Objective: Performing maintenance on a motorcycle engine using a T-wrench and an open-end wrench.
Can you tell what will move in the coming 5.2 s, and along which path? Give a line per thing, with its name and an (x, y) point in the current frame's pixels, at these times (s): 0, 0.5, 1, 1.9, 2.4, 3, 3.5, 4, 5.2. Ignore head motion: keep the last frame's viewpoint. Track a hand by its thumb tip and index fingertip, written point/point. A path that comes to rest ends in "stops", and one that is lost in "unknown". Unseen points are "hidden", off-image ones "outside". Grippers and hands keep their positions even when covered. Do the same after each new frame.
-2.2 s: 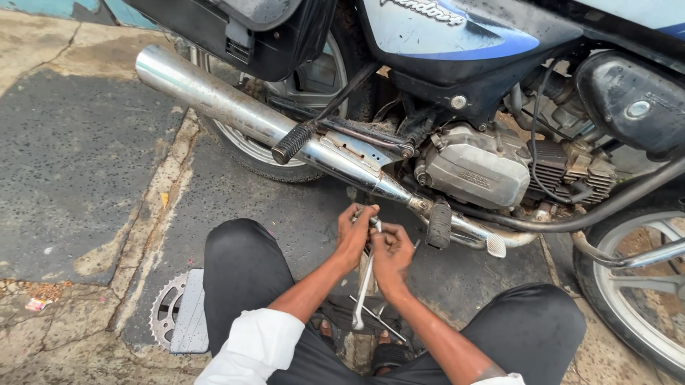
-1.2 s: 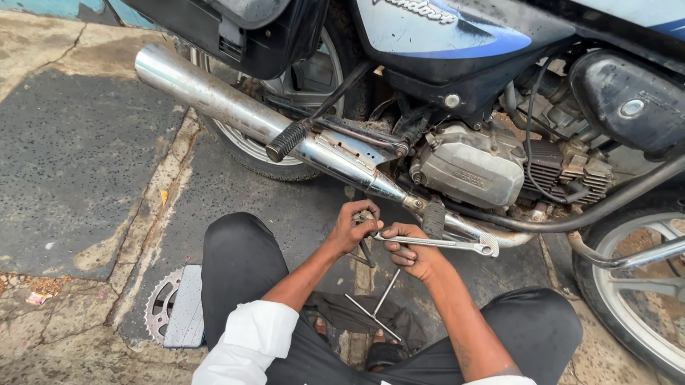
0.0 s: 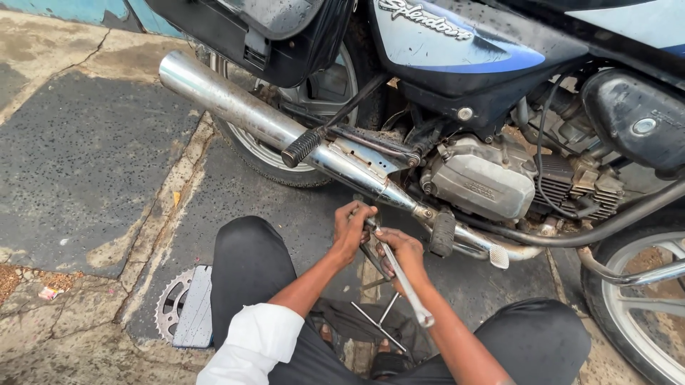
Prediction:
silver ring wrench: (400, 275) (414, 274) (394, 281) (375, 287) (430, 264) (377, 279) (425, 266) (379, 284) (377, 285)
left hand: (371, 208)/(369, 218) (391, 224)/(386, 226) (377, 215)/(378, 225) (380, 219)/(379, 227) (382, 223)/(378, 227) (374, 214)/(373, 224) (382, 219)/(377, 226) (380, 215)/(374, 227) (385, 220)/(381, 227)
right hand: (384, 235)/(378, 232) (392, 236)/(389, 238) (390, 242)/(384, 242) (387, 243)/(386, 241) (394, 240)/(391, 243) (385, 238)/(386, 232) (393, 237)/(388, 239) stops

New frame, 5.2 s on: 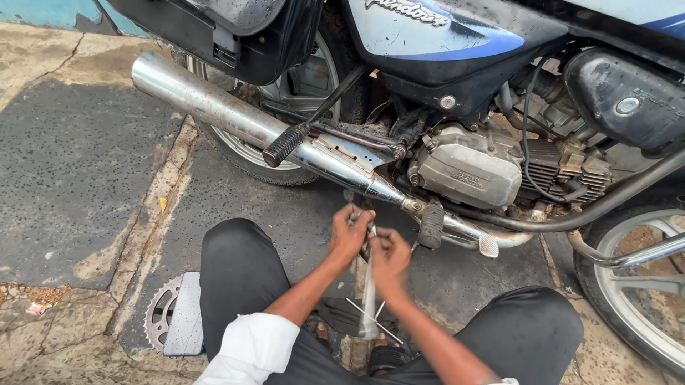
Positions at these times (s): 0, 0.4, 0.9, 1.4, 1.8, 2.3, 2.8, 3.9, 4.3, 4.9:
silver ring wrench: (369, 282) (392, 273) (380, 273) (369, 281) (403, 261) (363, 276) (395, 270) (375, 276) (376, 229) (379, 231)
left hand: (373, 216)/(370, 223) (355, 206)/(352, 216) (374, 214)/(367, 222) (363, 210)/(358, 224) (364, 208)/(360, 218) (371, 210)/(368, 219) (361, 205)/(355, 216) (359, 204)/(356, 215) (365, 208)/(358, 218) (367, 211)/(358, 221)

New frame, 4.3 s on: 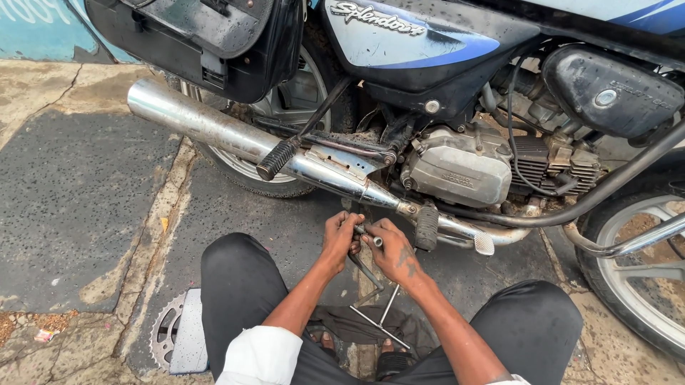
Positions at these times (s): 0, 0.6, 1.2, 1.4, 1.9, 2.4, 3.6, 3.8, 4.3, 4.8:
silver ring wrench: (372, 236) (375, 239) (370, 241) (390, 284) (387, 289) (405, 296) (367, 303) (367, 294) (396, 280) (421, 274)
left hand: (360, 216)/(354, 227) (362, 219)/(354, 229) (360, 216)/(356, 226) (360, 215)/(353, 224) (357, 215)/(348, 225) (369, 237)/(361, 237) (374, 232)/(371, 237) (367, 225)/(365, 233) (362, 220)/(357, 224) (375, 238)/(370, 235)
right hand: (364, 239)/(365, 230) (362, 242)/(364, 235) (364, 241)/(367, 229) (367, 249)/(376, 234) (366, 242)/(360, 234) (368, 257)/(365, 265) (376, 252)/(373, 250) (371, 248)/(370, 244) (375, 238)/(370, 238) (381, 242)/(377, 252)

